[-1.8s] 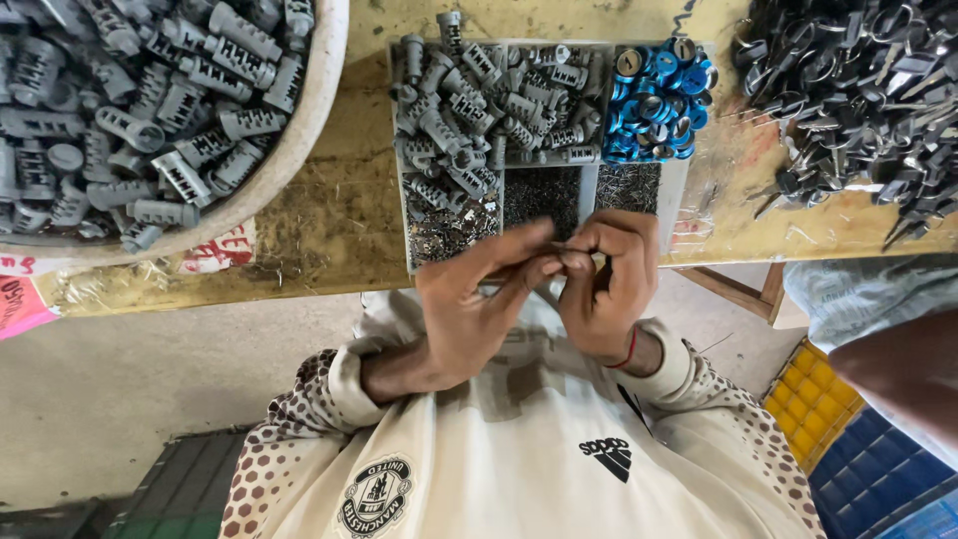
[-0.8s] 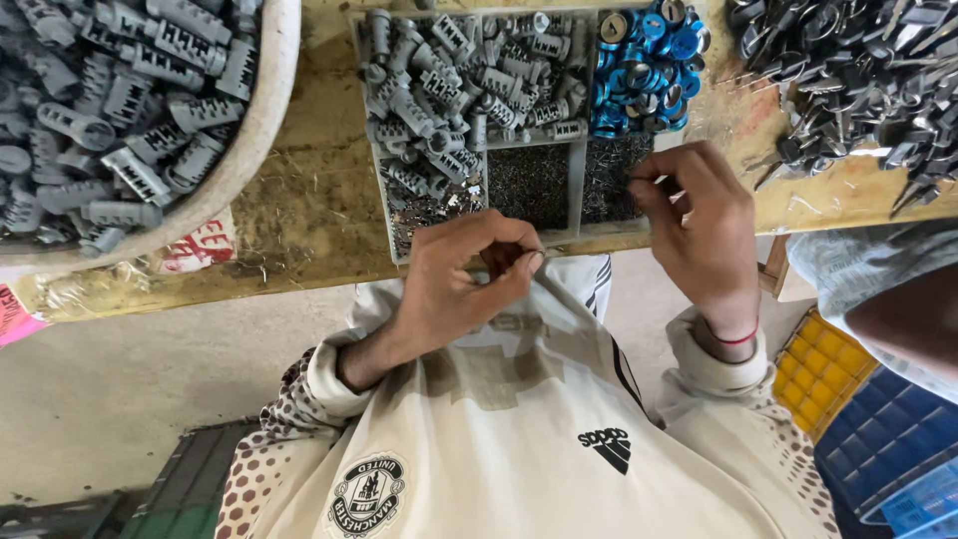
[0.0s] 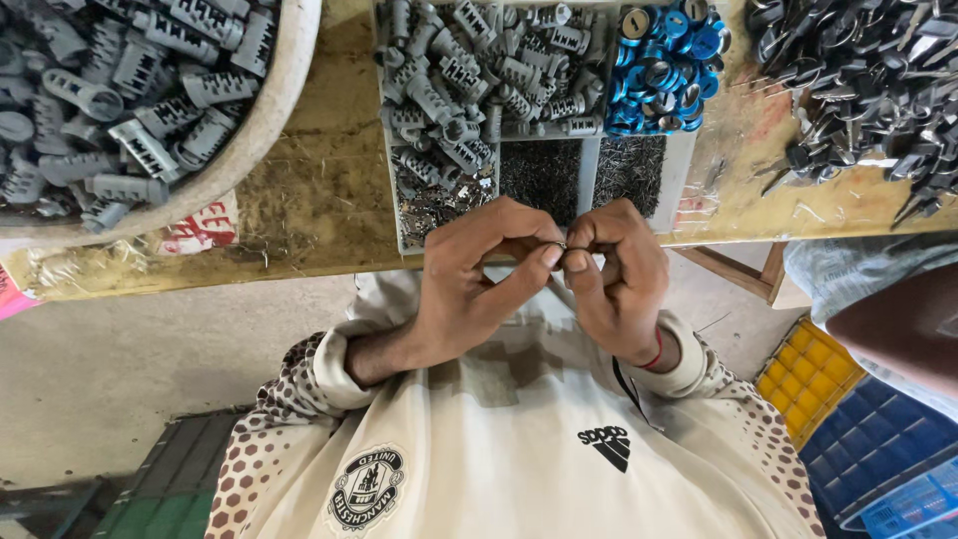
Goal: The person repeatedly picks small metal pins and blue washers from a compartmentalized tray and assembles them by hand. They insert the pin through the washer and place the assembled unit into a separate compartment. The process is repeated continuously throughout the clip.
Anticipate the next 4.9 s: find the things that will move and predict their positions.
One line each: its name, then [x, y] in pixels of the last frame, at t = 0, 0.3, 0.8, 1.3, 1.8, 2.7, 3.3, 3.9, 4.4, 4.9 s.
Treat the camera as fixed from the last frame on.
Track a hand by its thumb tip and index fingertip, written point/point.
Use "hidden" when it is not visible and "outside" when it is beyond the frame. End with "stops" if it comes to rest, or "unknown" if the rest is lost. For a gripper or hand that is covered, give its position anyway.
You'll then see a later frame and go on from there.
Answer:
grey lock cylinder: hidden hidden hidden hidden [570, 248] [557, 232] [568, 248] [562, 259] [545, 257] [547, 249]
left hand: [545, 249]/[547, 238] [545, 272]/[550, 267] [539, 256]/[546, 252] [541, 266]/[548, 259] [547, 250]/[544, 248] [539, 231]/[530, 233] [556, 281]/[564, 271] [532, 276]/[537, 274] [557, 266]/[566, 237] [547, 255]/[567, 231]
right hand: [574, 246]/[584, 238] [553, 263]/[565, 257] outside outside [554, 255]/[577, 223] [568, 224]/[571, 213] [682, 121]/[713, 91] [591, 267]/[600, 249] [746, 113]/[767, 77] [784, 94]/[805, 88]

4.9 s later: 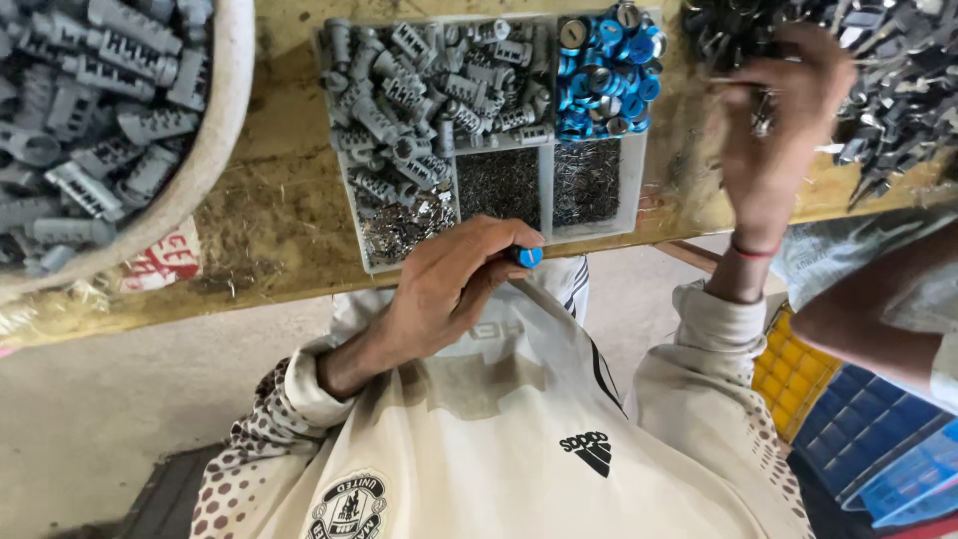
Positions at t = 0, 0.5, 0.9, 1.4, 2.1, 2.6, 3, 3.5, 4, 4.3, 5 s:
grey lock cylinder: [515, 256] [564, 210] [608, 167] [672, 107] stops
blue metal lock cap: [528, 256] [535, 263] [540, 275] [672, 126] stops
black-headed keys on a ring: [763, 108] [555, 241] [606, 202] [669, 155] stops
left hand: [515, 262]/[530, 237] [521, 272]/[532, 238] [532, 291]/[539, 255] [405, 237]/[399, 230] [427, 250]/[432, 228] [422, 246]/[420, 231] [503, 258]/[514, 224] [508, 253]/[518, 235] [514, 245]/[514, 225] [494, 220]/[494, 201] [454, 203]/[464, 167]
right hand: [728, 90]/[746, 83] [580, 239]/[568, 221] [556, 280]/[545, 230] [663, 151]/[667, 132] [511, 227]/[523, 211] [544, 195]/[550, 197] [546, 236]/[527, 233] [540, 227]/[534, 228] [552, 219]/[552, 217] [632, 187]/[618, 193] [570, 226]/[567, 225]

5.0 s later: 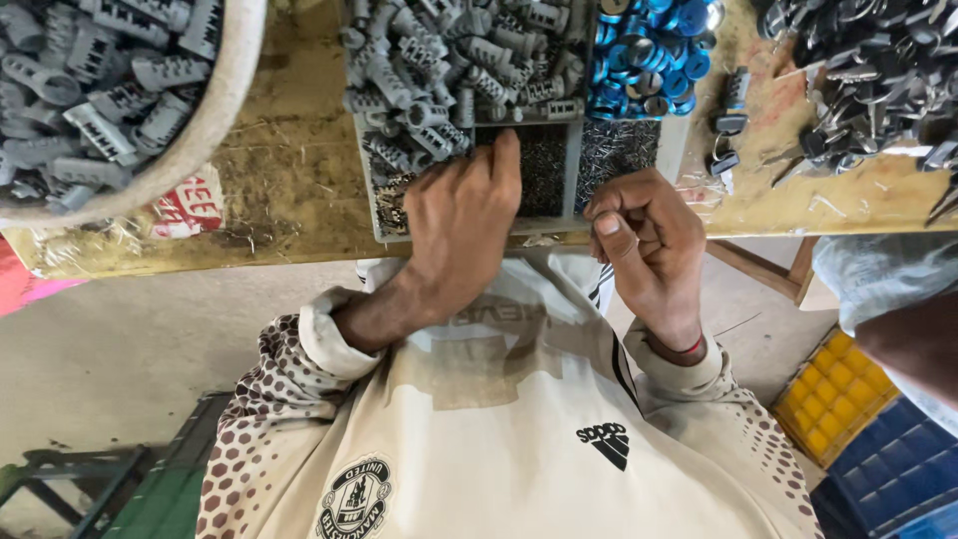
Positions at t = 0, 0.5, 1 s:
left hand: [489, 179]/[503, 143] [494, 187]/[483, 182] [515, 219]/[534, 183]
right hand: [609, 213]/[606, 213] [565, 217]/[561, 219] [594, 202]/[571, 207]

